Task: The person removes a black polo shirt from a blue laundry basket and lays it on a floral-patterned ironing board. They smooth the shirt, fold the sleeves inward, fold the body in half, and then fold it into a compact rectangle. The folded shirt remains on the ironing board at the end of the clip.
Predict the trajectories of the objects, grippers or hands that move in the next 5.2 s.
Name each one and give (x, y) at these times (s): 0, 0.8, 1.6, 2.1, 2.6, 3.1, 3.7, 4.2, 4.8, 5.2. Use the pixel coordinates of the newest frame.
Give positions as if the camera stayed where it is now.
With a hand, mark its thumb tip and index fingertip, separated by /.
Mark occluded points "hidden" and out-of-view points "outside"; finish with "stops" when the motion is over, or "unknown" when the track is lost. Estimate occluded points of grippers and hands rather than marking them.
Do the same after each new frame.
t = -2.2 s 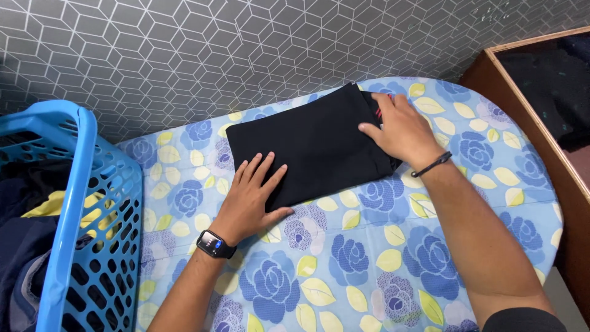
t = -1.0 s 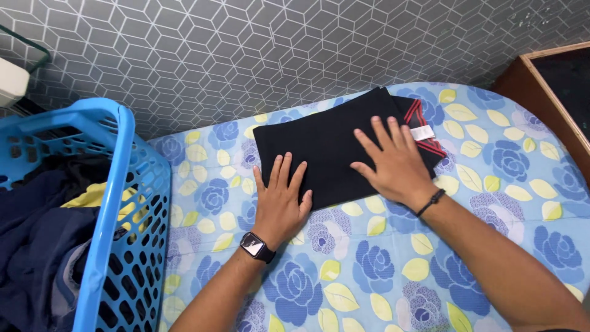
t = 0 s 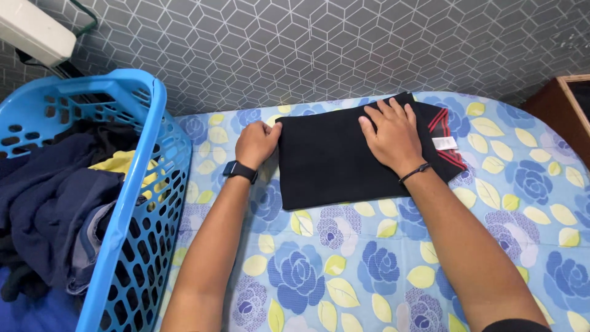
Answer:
black polo shirt: (361, 155) (363, 156) (363, 151) (361, 152) (362, 153) (370, 149) (392, 142) stops
left hand: (284, 126)/(272, 138) (322, 139)/(315, 118) (358, 162)/(347, 134) (313, 144)/(302, 122) (297, 157)/(277, 163) (310, 131)/(296, 139) (414, 127)/(398, 126) (382, 143)/(378, 122) (396, 159)/(386, 131) (369, 136)/(346, 117)
right hand: (361, 118)/(366, 108) (360, 122)/(368, 107) (370, 122)/(379, 108) (367, 124)/(376, 109) (378, 102)/(355, 119) (386, 102)/(364, 119) (403, 100)/(388, 125) (399, 103)/(394, 100) (400, 119)/(407, 104) (407, 123)/(422, 110)

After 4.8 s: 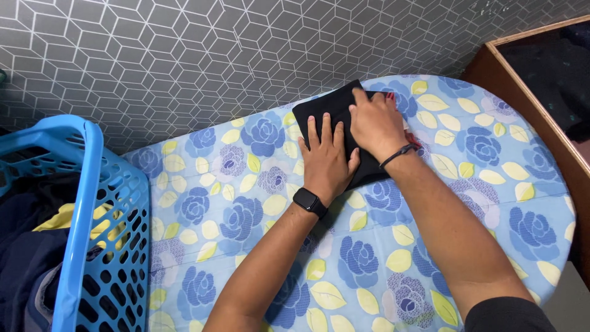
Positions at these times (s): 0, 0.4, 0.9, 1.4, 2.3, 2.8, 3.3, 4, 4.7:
black polo shirt: (350, 136) (352, 137) (351, 136) (353, 136) (294, 145) (293, 145) (307, 157) (300, 157) (304, 163)
left hand: (356, 150)/(340, 124) (326, 132)/(300, 118) (332, 133)/(305, 140) (335, 133)/(307, 147) (268, 134)/(256, 129) (283, 133)/(259, 106) (311, 139)/(301, 107) (326, 179)/(304, 137) (296, 189)/(283, 132)
right hand: (352, 109)/(356, 93) (360, 112)/(371, 96) (365, 115)/(377, 110) (372, 114)/(382, 112) (353, 118)/(353, 110) (335, 139)/(333, 108) (333, 140)/(344, 116) (331, 173)/(308, 140) (329, 192)/(309, 149)

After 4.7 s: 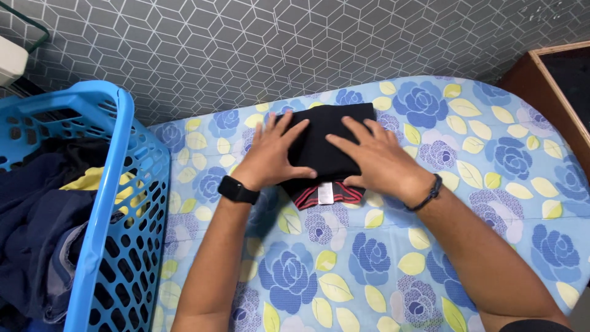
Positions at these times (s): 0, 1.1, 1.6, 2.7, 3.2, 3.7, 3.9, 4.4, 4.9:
black polo shirt: (324, 152) (325, 151) (324, 148) (326, 141) (328, 142) stops
left hand: (314, 177)/(307, 119) (316, 153)/(326, 122) (340, 186)/(340, 178) (350, 198)/(340, 175) (349, 200)/(337, 175) (340, 199)/(320, 169) (320, 194)/(293, 166) (315, 169)/(313, 159) (322, 165)/(327, 153)
right hand: (347, 185)/(332, 139) (347, 143)/(333, 117) (351, 140)/(335, 118) (335, 164)/(315, 134) (325, 164)/(309, 142) (319, 162)/(318, 139) (320, 175)/(307, 147) (325, 177)/(324, 159) (351, 180)/(340, 182)

